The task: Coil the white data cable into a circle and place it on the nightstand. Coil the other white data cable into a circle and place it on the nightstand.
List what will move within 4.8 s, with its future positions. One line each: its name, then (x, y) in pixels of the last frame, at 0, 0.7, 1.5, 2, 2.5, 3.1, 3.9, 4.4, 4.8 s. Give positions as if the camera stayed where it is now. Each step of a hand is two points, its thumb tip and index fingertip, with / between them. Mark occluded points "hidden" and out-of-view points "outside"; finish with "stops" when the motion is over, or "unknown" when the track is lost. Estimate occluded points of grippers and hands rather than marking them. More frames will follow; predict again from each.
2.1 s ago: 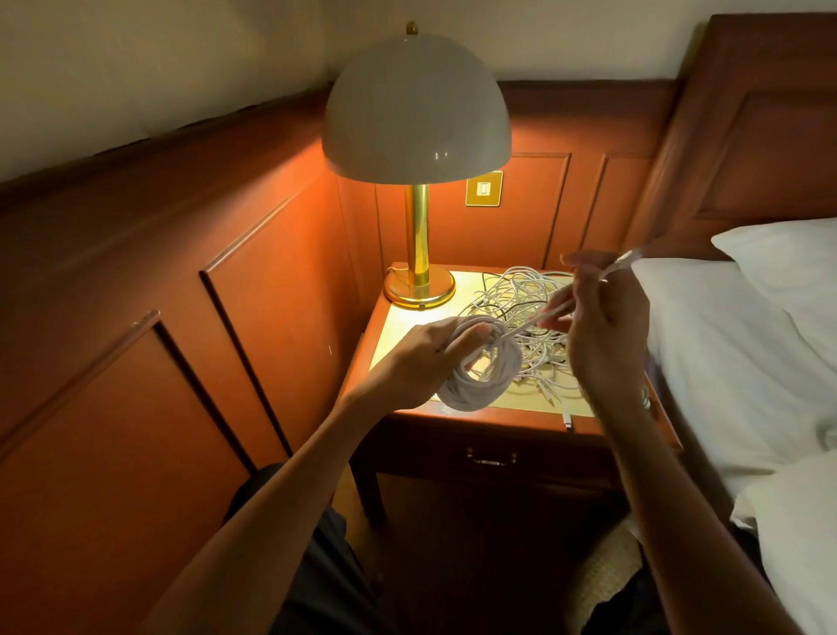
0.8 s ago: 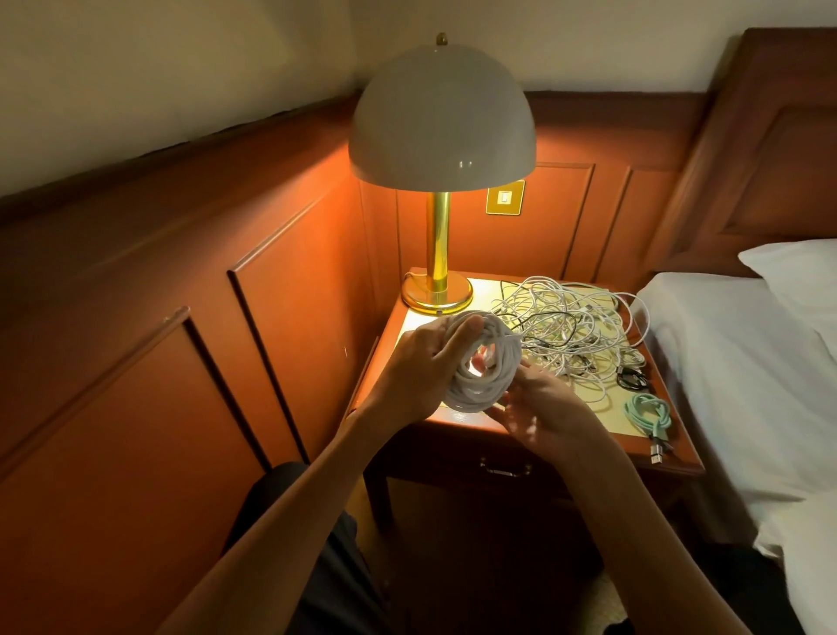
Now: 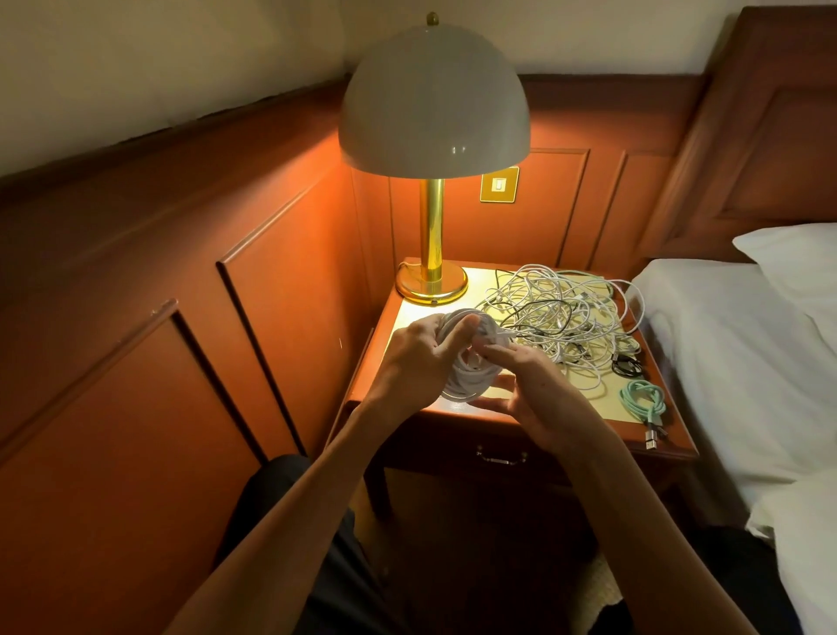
long white data cable: (469, 354) (463, 340) (469, 343) (474, 338) (489, 306) (505, 301) (573, 318) (662, 289) (682, 281)
tangled pile of cables: (562, 318) (562, 318) (562, 318) (562, 318) (562, 318) (562, 318) (562, 318) (562, 318) (609, 277)
left hand: (473, 315)/(465, 330) (472, 302)/(465, 314) (484, 305)/(488, 324) (486, 307)/(496, 325) (489, 254)/(482, 296) (501, 261)/(496, 286) (571, 266)/(568, 299) (624, 252)/(609, 279) (604, 323)/(597, 299)
right hand: (473, 341)/(458, 347) (471, 347)/(464, 339) (482, 304)/(469, 306) (480, 315)/(491, 304) (491, 307)/(492, 342) (518, 311)/(510, 345) (573, 331)/(577, 305) (671, 290)/(658, 291) (688, 285)/(681, 283)

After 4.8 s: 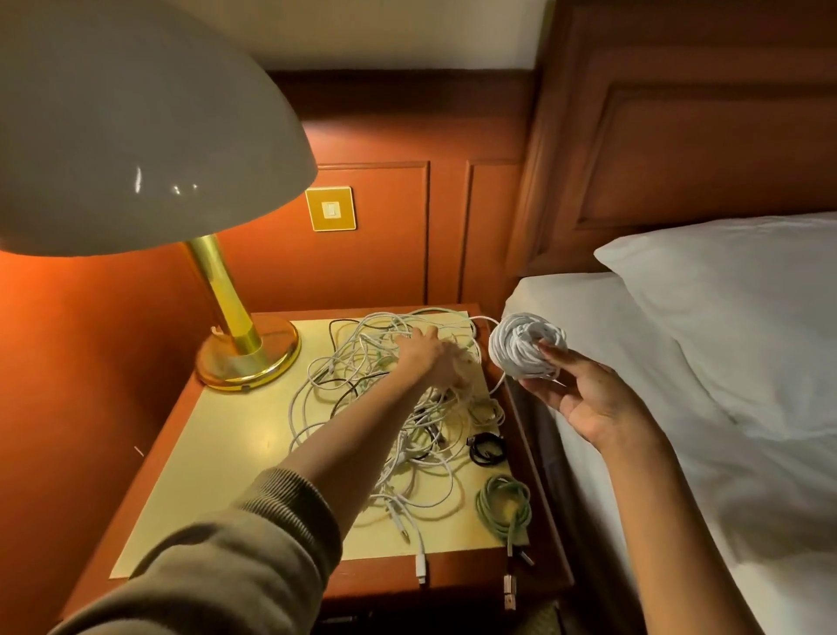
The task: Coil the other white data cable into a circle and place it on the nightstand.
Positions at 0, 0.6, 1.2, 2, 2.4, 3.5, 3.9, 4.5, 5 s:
long white data cable: (527, 347) (497, 359) (475, 369) (466, 371) (463, 388) stops
tangled pile of cables: (392, 406) (355, 423) (355, 427) (340, 437) stops
left hand: (463, 384)/(456, 348) (384, 356)/(384, 360) (369, 355)/(393, 341) (394, 379)/(412, 358) (308, 406)/(316, 405) unknown
right hand: (536, 350)/(530, 344) (500, 355)/(503, 351) (475, 358)/(493, 338) (456, 391)/(468, 349) (417, 435)/(390, 424) outside unknown

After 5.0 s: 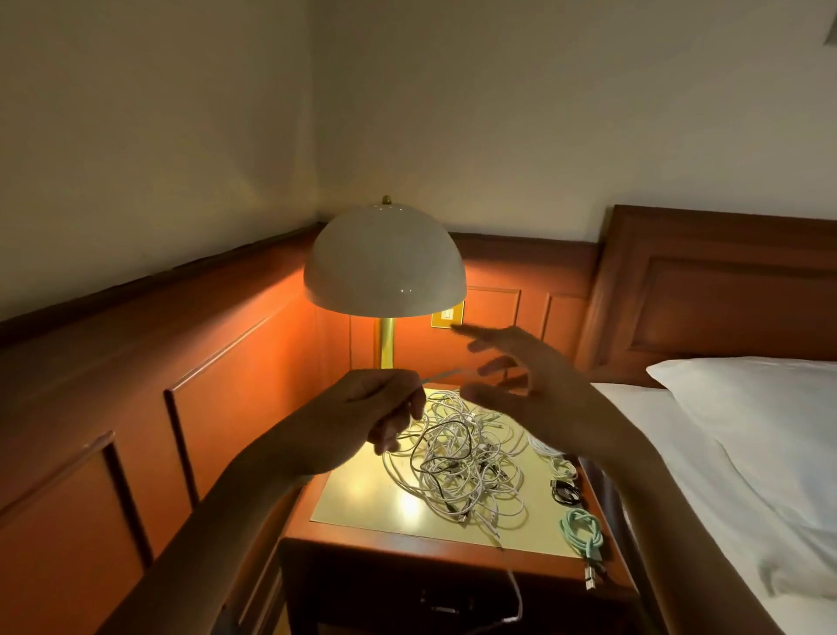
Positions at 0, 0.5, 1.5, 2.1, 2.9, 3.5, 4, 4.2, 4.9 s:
short white data cable: (438, 378) (445, 378) (431, 430) (405, 429) (428, 413) (430, 378) (423, 391) (420, 394) (446, 423)
left hand: (416, 376)/(419, 420) (442, 367)/(479, 365) (420, 410)/(426, 427) (395, 395)/(400, 402) (430, 419)/(431, 435) (415, 362)/(430, 370) (404, 376)/(430, 393) (398, 374)/(413, 409) (439, 385)/(443, 423)
right hand: (462, 387)/(452, 332) (473, 369)/(456, 387) (454, 425)/(451, 430) (424, 437)/(418, 438) (455, 444)/(454, 441) (453, 376)/(451, 423) (440, 408)/(449, 441) (446, 409)/(439, 427) (455, 398)/(449, 406)

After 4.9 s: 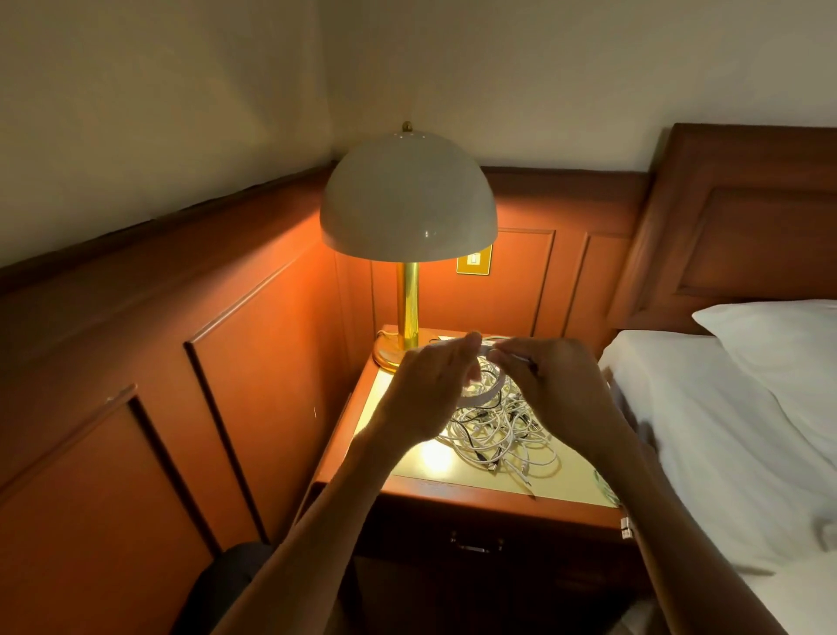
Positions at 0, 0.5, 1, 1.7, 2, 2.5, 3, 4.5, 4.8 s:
short white data cable: (481, 376) (476, 359) (494, 375) (489, 383) (497, 384) (498, 387) (500, 391) (479, 378) (493, 384)
left hand: (473, 334)/(478, 375) (449, 340)/(481, 353) (475, 336)/(496, 370) (476, 341)/(482, 376) (484, 342)/(493, 378) (483, 341)/(494, 388) (500, 338)/(504, 385) (462, 333)/(462, 374) (485, 335)/(481, 382)
right hand: (491, 348)/(484, 357) (495, 340)/(474, 350) (500, 343)/(486, 346) (491, 380)/(491, 378) (496, 382)/(495, 379) (495, 379)/(507, 343) (519, 347)/(522, 333) (533, 406)/(531, 402) (584, 340)/(563, 325)

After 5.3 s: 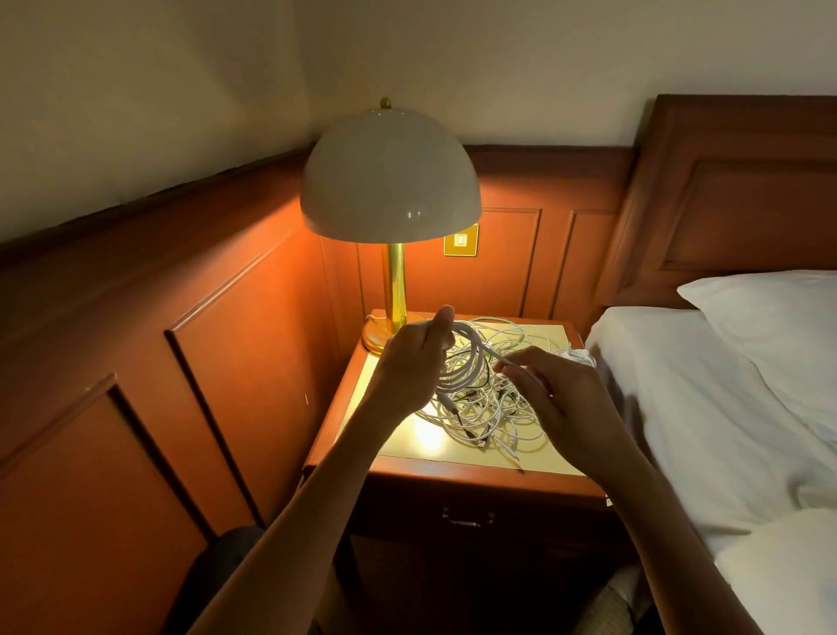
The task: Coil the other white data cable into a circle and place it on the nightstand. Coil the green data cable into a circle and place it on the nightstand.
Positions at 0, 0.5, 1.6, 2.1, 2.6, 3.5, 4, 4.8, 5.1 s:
short white data cable: (464, 357) (486, 368) (477, 351) (468, 357) (469, 376) (543, 350) (569, 332) (551, 338) (551, 339)
left hand: (449, 308)/(448, 354) (472, 318)/(464, 364) (457, 306)/(467, 346) (448, 344)/(460, 340) (451, 360)/(464, 359) (530, 321)/(538, 352) (505, 326)/(509, 335) (477, 327)/(485, 333) (481, 329)/(490, 334)
right hand: (508, 367)/(493, 362) (514, 369)/(502, 358) (472, 389)/(492, 347) (477, 393)/(467, 391) (480, 409)/(472, 414) (537, 370)/(549, 329) (561, 339)/(567, 331) (535, 336)/(542, 329) (545, 344)/(538, 324)

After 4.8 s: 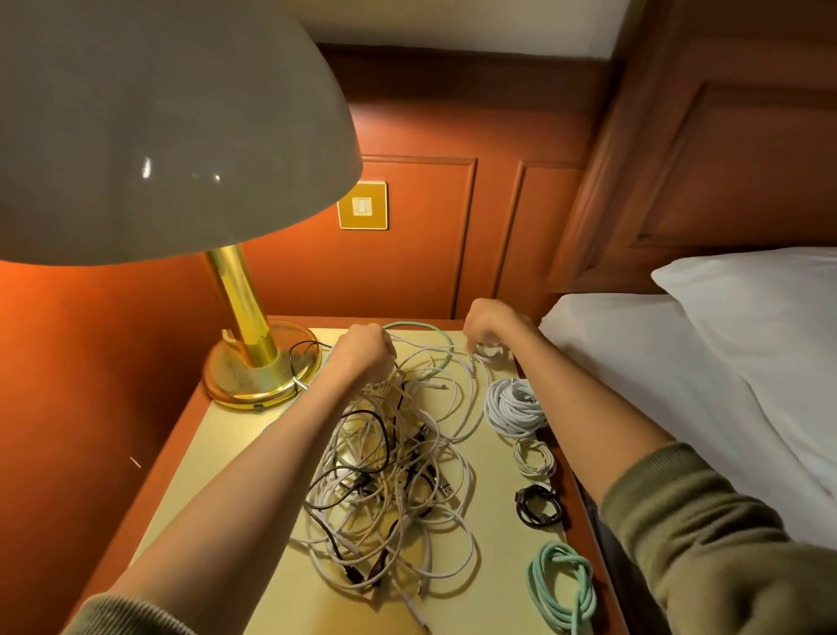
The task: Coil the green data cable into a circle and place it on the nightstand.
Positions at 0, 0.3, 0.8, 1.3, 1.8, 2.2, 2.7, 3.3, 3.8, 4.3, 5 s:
short white data cable: (490, 351) (489, 353) (492, 352) (504, 359) (505, 366) (505, 371) (506, 378) stops
green data cable: (426, 339) (426, 339) (426, 339) (426, 339) (426, 339) (405, 328) (404, 255) (340, 213) (289, 193) (205, 344) outside
left hand: (380, 352)/(394, 358) (385, 357)/(401, 361) (405, 361)/(417, 367) (409, 364)/(420, 369) (400, 356)/(410, 363) (378, 361)/(389, 364) (451, 344)/(362, 289) (399, 233)/(398, 285) (321, 204)/(297, 294) (266, 255)/(221, 130) (198, 503)/(256, 483)
right hand: (468, 355)/(477, 344) (481, 370)/(473, 333) (488, 378)/(472, 344) (490, 379)/(492, 343) (449, 328)/(450, 330) (432, 335)/(441, 331) (441, 248)/(431, 241) (444, 252)/(425, 231) (320, 311)/(338, 302) (333, 169)/(348, 228) (302, 617)/(230, 456)

